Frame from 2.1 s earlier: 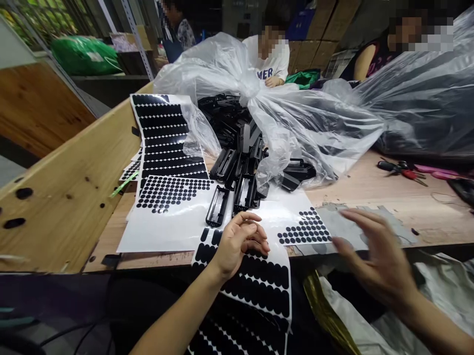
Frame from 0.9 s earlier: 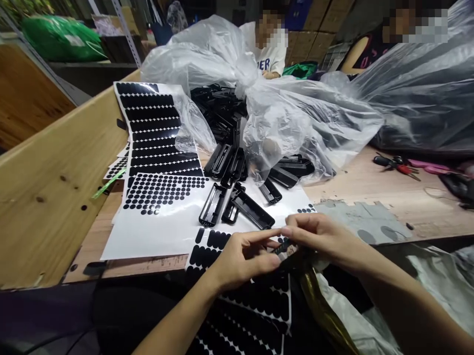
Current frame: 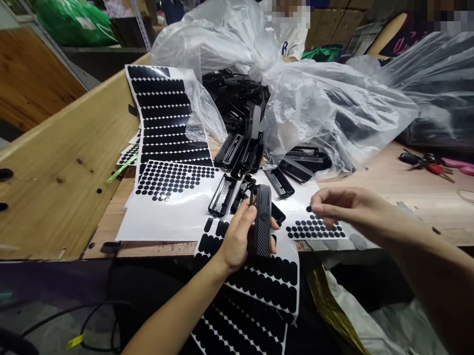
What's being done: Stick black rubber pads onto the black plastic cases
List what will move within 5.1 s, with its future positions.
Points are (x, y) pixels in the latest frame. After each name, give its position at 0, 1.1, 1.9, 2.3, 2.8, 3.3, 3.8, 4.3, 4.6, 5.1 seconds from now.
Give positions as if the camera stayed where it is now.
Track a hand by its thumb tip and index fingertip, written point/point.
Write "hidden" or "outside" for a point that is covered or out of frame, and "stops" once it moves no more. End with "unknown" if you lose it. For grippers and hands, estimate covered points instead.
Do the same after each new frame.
black plastic case: (262, 220) (261, 222) (247, 215) (247, 216) (247, 215) (265, 226) stops
round black rubber pad: (309, 209) (266, 217) (251, 210) (249, 210) (249, 209) (268, 222) (271, 224) stops
oval black rubber pad: hidden hidden (271, 238) (272, 239) (272, 239) (285, 196) (281, 196) (279, 196) stops
left hand: (256, 205)/(267, 206) (258, 207)/(265, 197) (241, 199)/(255, 203) (238, 199)/(255, 207) (240, 205)/(254, 202) (259, 212)/(278, 218) (260, 214)/(279, 214) (260, 213)/(279, 212) (260, 214)/(279, 213) (260, 215)/(279, 216)
right hand: (308, 207)/(310, 213) (263, 221)/(270, 223) (279, 244)/(276, 244) (279, 243)/(276, 238) (274, 244)/(269, 235) (290, 196)/(286, 198) (282, 196)/(277, 196) (279, 198)/(277, 201) stops

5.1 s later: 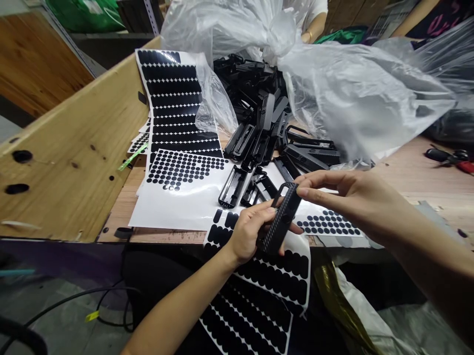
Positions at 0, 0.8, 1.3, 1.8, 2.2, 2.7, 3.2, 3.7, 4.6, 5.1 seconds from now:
black plastic case: (280, 219) (278, 219) (257, 203) (269, 205) (262, 200) (260, 197) (259, 197) (258, 196) (247, 192) (264, 200)
black plastic case: (268, 187) (268, 187) (300, 192) (298, 237) (279, 207) (273, 206) (276, 206) (275, 206) (260, 200) (280, 212)
round black rubber pad: hidden hidden hidden hidden (327, 202) (325, 203) (285, 201) (281, 202) (262, 196) (280, 211)
oval black rubber pad: hidden hidden hidden hidden hidden hidden hidden hidden (277, 229) (300, 185)
left hand: (274, 206)/(293, 208) (273, 205)/(288, 212) (255, 190)/(263, 195) (270, 199)/(276, 195) (284, 208)/(276, 193) (267, 194)/(273, 193) (274, 196)/(269, 191) (273, 196)/(267, 191) (252, 189)/(263, 194) (271, 200)/(275, 195)
right hand: (296, 190)/(294, 194) (293, 184)/(293, 170) (308, 185)/(292, 199) (297, 209)/(321, 231) (325, 195)/(329, 199) (319, 199)/(329, 206) (283, 202)/(286, 208) (280, 203)/(284, 206) (279, 235)/(275, 233) (302, 183)/(303, 189)

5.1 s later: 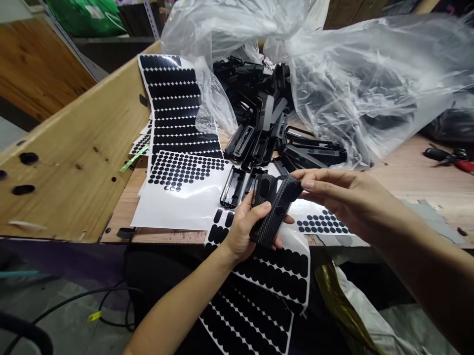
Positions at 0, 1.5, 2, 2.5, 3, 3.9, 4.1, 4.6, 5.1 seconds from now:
black plastic case: (264, 199) (263, 198) (253, 194) (255, 195) (256, 195) (253, 193) stops
black plastic case: (278, 211) (276, 211) (270, 202) (269, 203) (265, 198) (262, 196) (261, 196) (261, 195) (258, 193)
black plastic case: (287, 168) (287, 168) (291, 173) (299, 233) (277, 211) (272, 208) (272, 209) (271, 209) (267, 207)
round black rubber pad: (279, 210) (280, 210) (272, 198) (272, 199) hidden hidden hidden hidden hidden
oval black rubber pad: (298, 184) (288, 191) (274, 180) (273, 181) hidden hidden hidden hidden hidden
round black rubber pad: hidden hidden hidden hidden hidden (294, 208) (280, 205) (277, 206) (271, 205)
left hand: (270, 199)/(274, 194) (271, 200)/(273, 192) (266, 193)/(268, 190) (265, 194)/(267, 189) (276, 205)/(272, 190) (271, 199)/(267, 192) stops
right hand: (300, 182)/(301, 188) (291, 188)/(295, 179) (288, 183)/(290, 179) (304, 214)/(288, 191) (290, 189)/(283, 171) (294, 210)/(295, 214) (278, 207)/(282, 211) (274, 210)/(281, 212) (280, 201)/(290, 199)

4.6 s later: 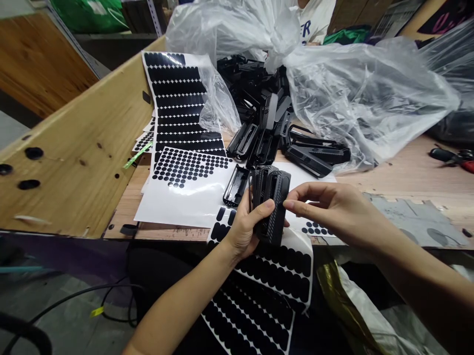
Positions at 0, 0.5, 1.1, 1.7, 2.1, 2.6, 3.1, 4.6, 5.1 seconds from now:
black plastic case: (266, 193) (263, 192) (255, 191) (267, 195) (265, 193) (264, 193) (264, 193) hidden hidden
black plastic case: (276, 207) (272, 205) (262, 203) (276, 210) (273, 208) (273, 208) (273, 209) hidden hidden
black plastic case: hidden hidden hidden hidden hidden hidden hidden (260, 185) (285, 175)
round black rubber pad: (283, 204) (276, 203) (264, 199) (277, 207) (277, 206) (277, 206) (277, 207) hidden hidden
oval black rubber pad: hidden hidden (272, 228) (298, 181) (290, 180) (287, 181) (285, 184) hidden hidden
left hand: (275, 199)/(269, 187) (271, 197)/(269, 190) (254, 193)/(267, 192) (270, 197)/(269, 188) (269, 197)/(268, 187) (269, 197)/(268, 188) (270, 197)/(269, 187) (290, 219)/(291, 214) (280, 221)/(283, 220)
right hand: (280, 208)/(286, 211) (285, 199)/(295, 198) (277, 232)/(272, 228) (298, 178)/(293, 179) (291, 180)/(287, 178) (289, 182)/(287, 183) (287, 184)/(287, 182) (389, 262)/(371, 242) (287, 178)/(282, 179)

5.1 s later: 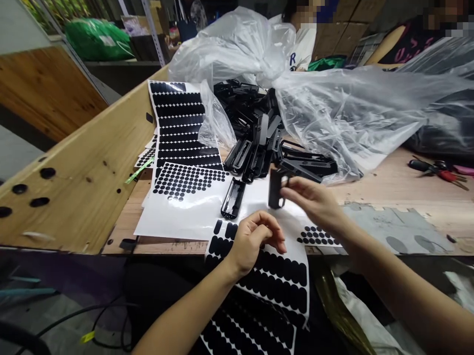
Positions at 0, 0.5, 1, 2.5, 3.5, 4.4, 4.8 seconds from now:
black plastic case: (276, 188) (284, 256) (276, 223) (272, 221) (244, 208) (252, 216) (264, 227)
round black rubber pad: hidden hidden (332, 214) (278, 218) hidden (254, 212) (268, 225)
oval black rubber pad: hidden hidden hidden hidden (266, 238) (276, 214) (281, 202)
left hand: (273, 231)/(276, 231) (273, 218)/(298, 218) (275, 214)/(286, 220) (272, 217)/(274, 200) (236, 199)/(254, 209) (246, 206)/(262, 209) (264, 219)/(277, 222)
right hand: (279, 191)/(275, 191) (286, 261)/(271, 255) (334, 212)/(334, 215) (274, 220)/(281, 222) (269, 238)/(266, 237) (280, 243)/(277, 243) (281, 201)/(280, 203)

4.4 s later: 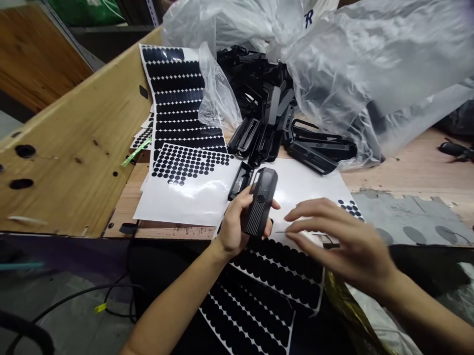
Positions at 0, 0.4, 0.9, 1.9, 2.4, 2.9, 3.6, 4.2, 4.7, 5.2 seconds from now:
black plastic case: (260, 202) (274, 214) (272, 214) (275, 215) (273, 217) (262, 205) (258, 197) (256, 198) (250, 196) (249, 195)
black plastic case: (240, 181) (240, 181) (240, 181) (240, 181) (237, 186) (301, 162) (272, 207) (266, 208) (262, 206) (259, 205)
round black rubber pad: (261, 198) (277, 212) (276, 212) hidden hidden hidden hidden hidden hidden hidden
oval black rubber pad: (287, 201) (295, 187) (290, 188) (289, 196) (290, 197) (267, 183) hidden hidden hidden hidden
round black rubber pad: hidden hidden hidden hidden hidden hidden hidden (308, 227) (275, 204) (266, 201)
left hand: (253, 192)/(270, 194) (273, 206)/(286, 209) (273, 205)/(286, 209) (283, 215)/(284, 220) (280, 224)/(285, 229) (267, 201)/(274, 209) (257, 187)/(271, 198) (269, 203)/(265, 179) (259, 197)/(257, 177) (259, 197)/(255, 176)
right hand: (290, 232)/(287, 232) (294, 186)/(292, 189) (291, 188)/(291, 188) (269, 173)/(259, 168) (256, 187)/(241, 182) (311, 164)/(302, 167) (273, 221)/(271, 200) (309, 228)/(309, 231) (276, 203)/(277, 210) (263, 205)/(268, 206)

